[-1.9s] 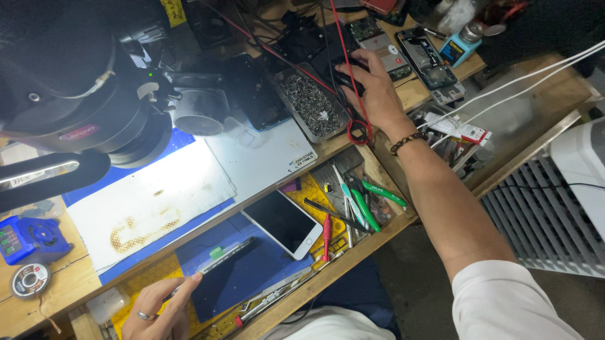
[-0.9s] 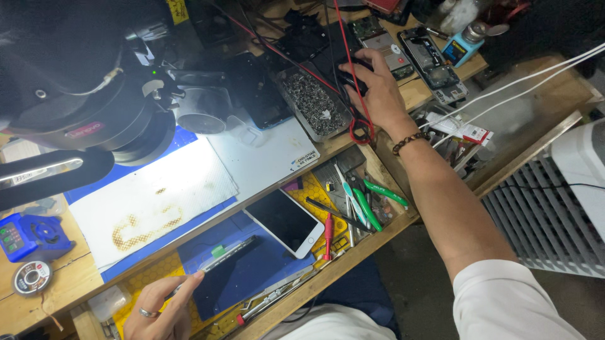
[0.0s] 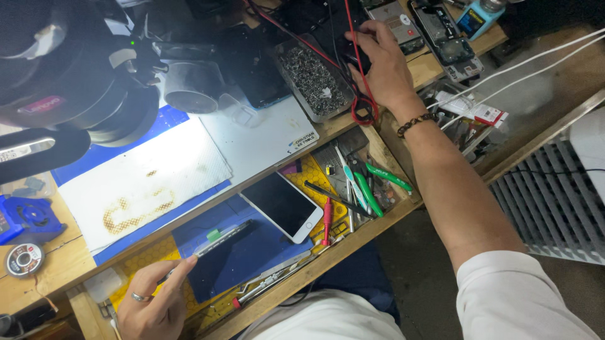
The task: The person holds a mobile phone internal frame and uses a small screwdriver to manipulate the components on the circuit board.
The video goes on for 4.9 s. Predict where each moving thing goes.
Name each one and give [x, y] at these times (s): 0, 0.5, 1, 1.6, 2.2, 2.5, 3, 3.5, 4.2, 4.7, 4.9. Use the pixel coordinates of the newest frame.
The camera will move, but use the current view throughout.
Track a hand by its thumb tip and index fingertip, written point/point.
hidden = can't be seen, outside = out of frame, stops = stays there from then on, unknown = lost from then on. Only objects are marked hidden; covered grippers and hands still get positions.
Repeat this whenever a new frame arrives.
opened mobile phone frame with circuit board and green tab: [208, 247] [205, 247] [206, 247] [207, 247] [205, 248] [203, 249] stops
left hand: [169, 284]/[190, 258] [167, 283]/[186, 258] [167, 286]/[188, 259] [168, 281]/[188, 257] [167, 279]/[186, 259] [173, 275]/[183, 261] [172, 275]/[177, 262] [168, 277]/[173, 262] stops

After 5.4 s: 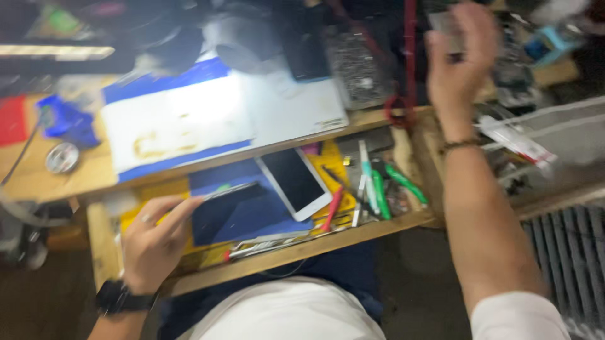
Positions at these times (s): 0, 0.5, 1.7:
opened mobile phone frame with circuit board and green tab: [217, 194] [214, 197] [190, 151]
left hand: [178, 220]/[196, 200] [193, 212]/[207, 194] [140, 178]/[148, 157]
right hand: [436, 30]/[454, 4] [231, 208]/[225, 188] [213, 172]/[195, 164]

